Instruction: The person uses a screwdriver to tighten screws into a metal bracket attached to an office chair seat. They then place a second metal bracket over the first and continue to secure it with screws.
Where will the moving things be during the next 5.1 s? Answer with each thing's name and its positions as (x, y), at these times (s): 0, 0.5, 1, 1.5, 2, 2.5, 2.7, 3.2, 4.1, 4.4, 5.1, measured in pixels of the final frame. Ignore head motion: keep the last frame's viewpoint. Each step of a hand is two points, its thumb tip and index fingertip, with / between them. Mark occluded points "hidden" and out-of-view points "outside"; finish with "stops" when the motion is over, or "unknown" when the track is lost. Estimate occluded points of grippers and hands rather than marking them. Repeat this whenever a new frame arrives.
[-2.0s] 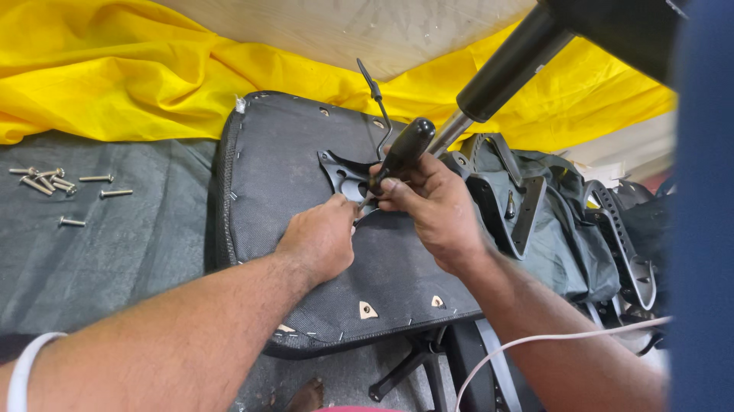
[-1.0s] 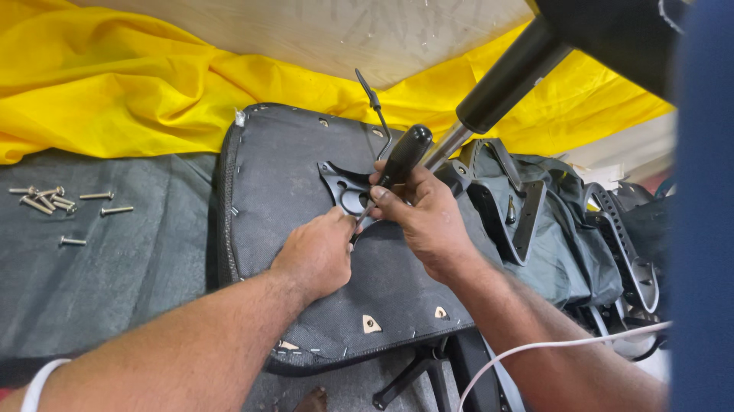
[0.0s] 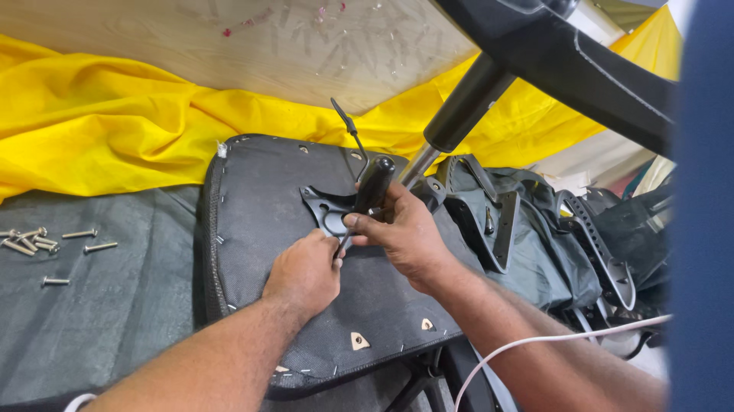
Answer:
black-handled screwdriver: (366, 200) (372, 202) (377, 205) (379, 197) (385, 190) (375, 184) (380, 186) (376, 186) (382, 187) stops
left hand: (337, 260)/(334, 258) (348, 267)/(344, 255) (343, 267)/(348, 259) (339, 265)/(339, 250) (344, 259)/(347, 247) (348, 259)/(348, 251) (348, 262)/(350, 248) (345, 263)/(351, 246) (346, 264)/(355, 248) stops
right hand: (349, 219)/(354, 197) (363, 218)/(360, 204) (360, 228)/(360, 213) (360, 218)/(359, 201) (359, 203)/(361, 187) (362, 197)/(357, 179) (364, 200)/(361, 186) (358, 201)/(359, 187) (370, 205)/(365, 188) (371, 209)/(366, 185) (383, 205)/(369, 182)

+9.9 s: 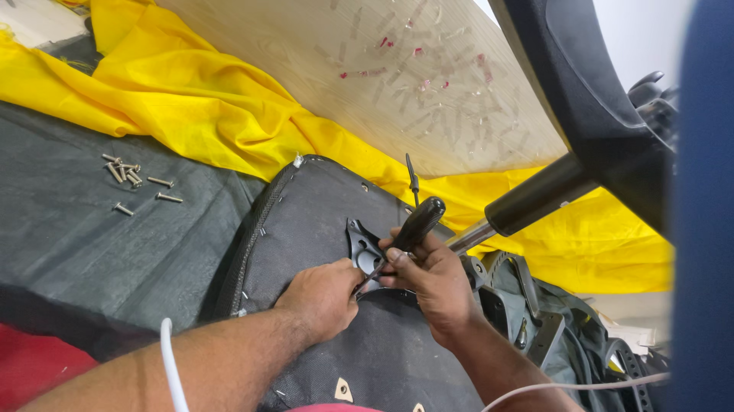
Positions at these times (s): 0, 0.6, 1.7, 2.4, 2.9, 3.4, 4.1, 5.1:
black-handled screwdriver: (405, 239) (412, 245) (408, 249) (402, 247) (399, 251) (386, 237) (392, 246) (390, 244)
left hand: (351, 301)/(361, 285) (351, 303)/(357, 293) (352, 299)/(352, 289) (347, 296)/(342, 289) (343, 295)/(332, 293) (344, 296)/(337, 293) (345, 297)/(338, 293) (343, 300)/(339, 299)
right hand: (392, 251)/(391, 232) (399, 253)/(395, 233) (390, 256)/(387, 247) (380, 257)/(375, 251) (377, 262)/(372, 241) (372, 255)/(371, 233) (368, 257)/(375, 246) (364, 257)/(373, 244)

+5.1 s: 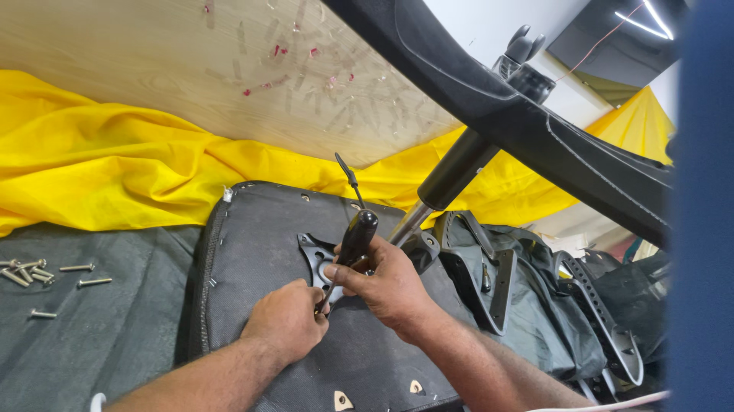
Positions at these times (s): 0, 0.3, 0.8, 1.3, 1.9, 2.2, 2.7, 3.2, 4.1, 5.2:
black-handled screwdriver: (350, 251) (355, 253) (363, 257) (356, 248) (347, 251) (360, 249) (350, 255) (358, 251) stops
right hand: (328, 272)/(333, 255) (339, 274)/(339, 260) (351, 270)/(344, 250) (350, 263)/(342, 238) (344, 267)/(335, 244) (354, 260)/(345, 240) (343, 271)/(337, 246) (351, 266)/(345, 243) (347, 266)/(346, 247) (353, 266)/(344, 253)

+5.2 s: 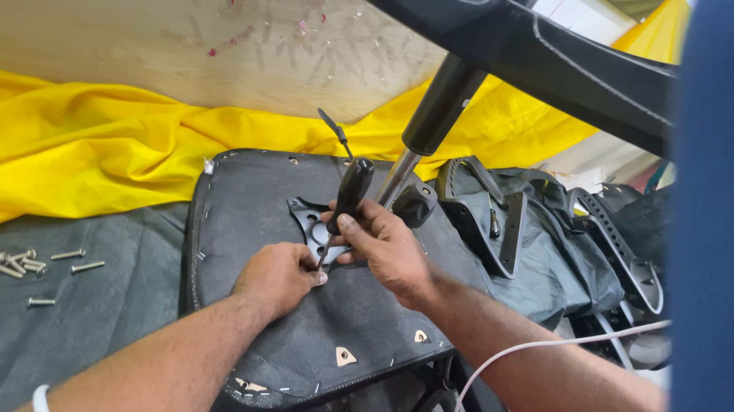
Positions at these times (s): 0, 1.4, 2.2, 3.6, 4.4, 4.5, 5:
right hand: (338, 223)/(329, 212) (327, 220)/(324, 198) (325, 223)/(322, 205) (329, 229)/(324, 209) stops

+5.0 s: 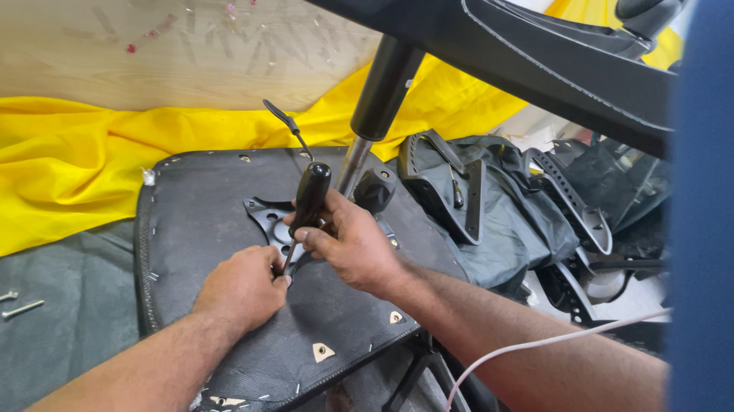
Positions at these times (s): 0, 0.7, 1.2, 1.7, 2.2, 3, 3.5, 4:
black-handled screwdriver: (304, 211) (300, 213) (288, 213) (294, 211) (291, 211) (285, 213) (288, 209) (272, 210)
right hand: (299, 235)/(298, 211) (290, 236)/(296, 207) (289, 238)/(284, 221) (289, 239)/(296, 223) (288, 236)/(286, 217) (284, 238)/(282, 217) (282, 238)/(284, 214) (297, 194)/(302, 119)

